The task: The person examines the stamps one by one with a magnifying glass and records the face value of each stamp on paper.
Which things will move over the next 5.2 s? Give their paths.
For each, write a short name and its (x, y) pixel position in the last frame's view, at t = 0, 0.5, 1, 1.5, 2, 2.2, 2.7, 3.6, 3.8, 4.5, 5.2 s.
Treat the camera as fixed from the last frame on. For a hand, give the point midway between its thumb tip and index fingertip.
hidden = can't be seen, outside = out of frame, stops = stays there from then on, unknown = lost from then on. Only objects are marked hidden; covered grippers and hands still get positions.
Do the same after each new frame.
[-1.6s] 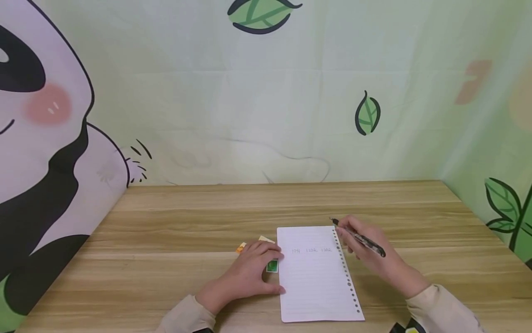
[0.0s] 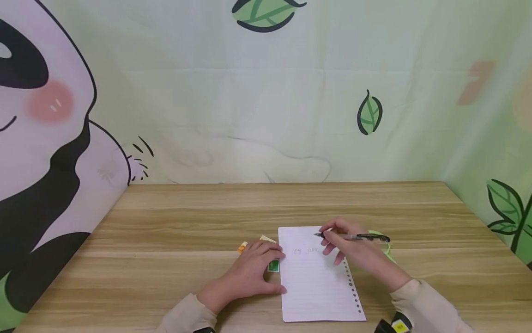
black and clear pen: (352, 237) (340, 244) (339, 247) (337, 251) (335, 250) (336, 250) (337, 251) (339, 248) stops
right hand: (314, 229) (300, 238) (301, 243) (301, 246) (301, 248) (302, 248) (303, 247) (306, 245) stops

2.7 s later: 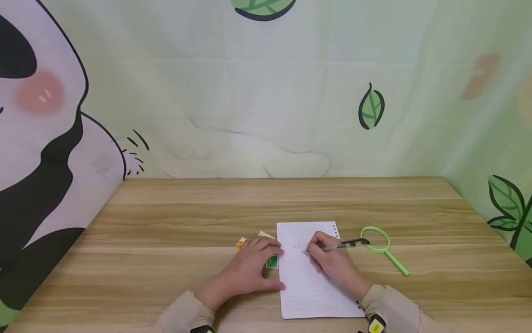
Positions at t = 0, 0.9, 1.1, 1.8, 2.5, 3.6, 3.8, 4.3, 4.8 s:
black and clear pen: (336, 247) (338, 245) (338, 245) (339, 244) (339, 243) (340, 244) (340, 244) (345, 239) (345, 238)
right hand: (302, 242) (305, 241) (305, 242) (307, 242) (308, 242) (306, 241) (306, 240) (306, 234) (309, 232)

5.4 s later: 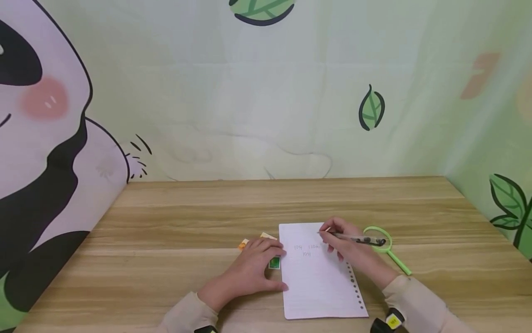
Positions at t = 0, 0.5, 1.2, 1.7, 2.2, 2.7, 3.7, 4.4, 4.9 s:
black and clear pen: (352, 239) (359, 236) (351, 244) (349, 244) (360, 247) (364, 249) (364, 267) stops
right hand: (313, 228) (319, 225) (334, 224) (345, 216) (346, 212) (346, 213) (342, 235) (341, 239) (348, 230)

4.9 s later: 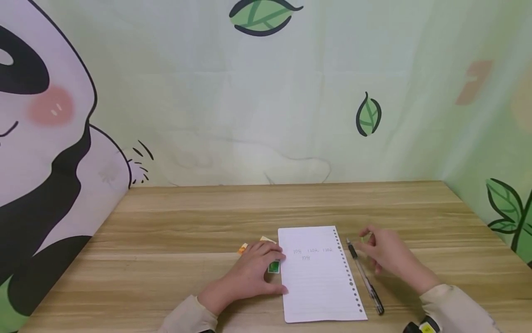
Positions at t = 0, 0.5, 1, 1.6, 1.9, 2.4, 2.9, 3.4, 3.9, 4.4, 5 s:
green magnifying glass: (384, 254) (384, 254) (384, 254) (384, 254) (385, 254) (385, 254) (386, 244) (363, 217) (326, 216) (298, 232) (288, 248)
left hand: (282, 265) (275, 250) (267, 237) (263, 235) stops
right hand: (347, 235) (359, 230) (368, 236) (377, 252) (378, 255) (380, 255) (380, 246) (359, 222) (327, 219) (302, 233) (294, 246)

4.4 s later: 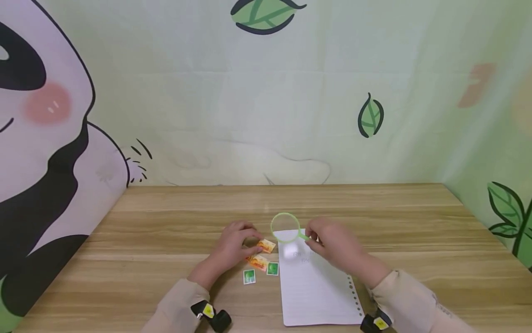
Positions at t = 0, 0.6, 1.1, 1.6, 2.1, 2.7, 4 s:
green magnifying glass: (298, 234) (288, 250) (285, 254) (284, 253) (286, 246) (303, 235) (371, 242)
left hand: (260, 239) (259, 238) (258, 238) (258, 238) (258, 234) (269, 239) (282, 261)
right hand: (302, 235) (294, 248) (291, 250) (290, 250) (293, 244) (307, 236) (366, 246)

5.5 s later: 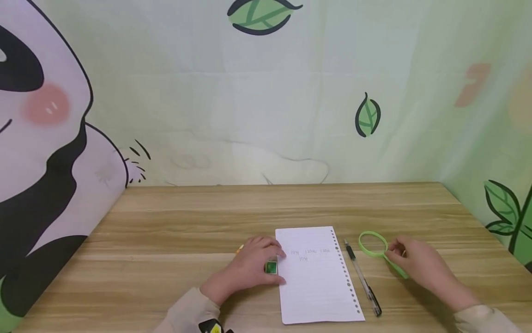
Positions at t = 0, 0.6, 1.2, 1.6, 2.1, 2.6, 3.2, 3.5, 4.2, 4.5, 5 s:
black and clear pen: (362, 277) (362, 277) (362, 277) (365, 277) (365, 277) (363, 266) (353, 260) (340, 262) (333, 249) (349, 235) (363, 223)
right hand: (374, 248) (350, 244) (340, 251) (341, 250) (342, 248) (338, 232) (330, 232) (328, 234) (324, 233) (325, 228) (326, 222)

